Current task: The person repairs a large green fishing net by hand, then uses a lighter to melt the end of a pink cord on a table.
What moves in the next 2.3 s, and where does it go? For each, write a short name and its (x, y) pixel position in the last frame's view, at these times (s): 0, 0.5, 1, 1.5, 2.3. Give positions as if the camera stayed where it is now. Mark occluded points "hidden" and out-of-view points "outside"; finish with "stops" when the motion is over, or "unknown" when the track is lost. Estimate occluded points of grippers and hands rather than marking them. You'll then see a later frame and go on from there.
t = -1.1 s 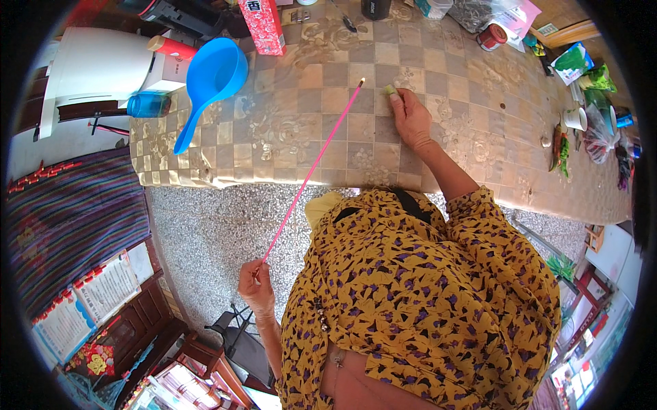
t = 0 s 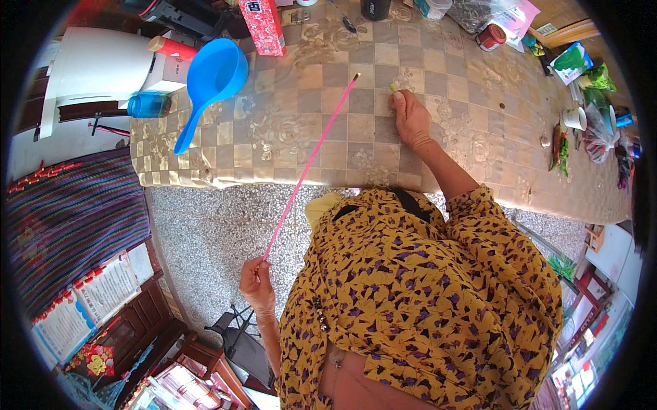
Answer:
long thin pink cord: (307, 167) (303, 161) (301, 161) (296, 158) (289, 154)

